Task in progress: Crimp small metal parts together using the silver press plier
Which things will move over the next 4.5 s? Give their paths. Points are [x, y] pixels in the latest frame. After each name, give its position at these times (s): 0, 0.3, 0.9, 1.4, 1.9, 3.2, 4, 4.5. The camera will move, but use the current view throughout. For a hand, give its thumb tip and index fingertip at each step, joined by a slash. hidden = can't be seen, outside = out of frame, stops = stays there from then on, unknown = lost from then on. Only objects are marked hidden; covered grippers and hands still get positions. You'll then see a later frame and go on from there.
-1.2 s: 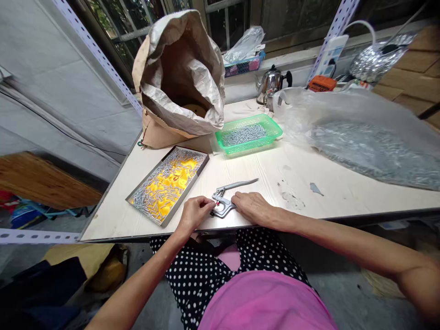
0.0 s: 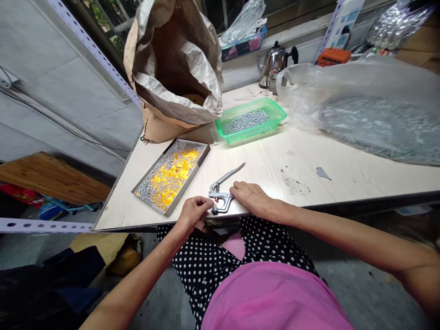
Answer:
silver press plier: [224, 195] [225, 196] [226, 196] [226, 196] [228, 193] [223, 189] [216, 194] [206, 195]
left hand: [213, 202]/[212, 206] [221, 203]/[212, 208] [221, 207]/[214, 213] [222, 206]/[213, 213] [228, 201]/[227, 187] [250, 205]/[244, 187] [251, 230]/[243, 207] [217, 220]/[222, 216]
right hand: [238, 195]/[235, 198] [238, 195]/[235, 197] [235, 202]/[229, 185] [237, 200]/[228, 177] [237, 195]/[225, 176] [240, 180]/[237, 169] [216, 186]/[215, 187] [199, 195]/[197, 197]

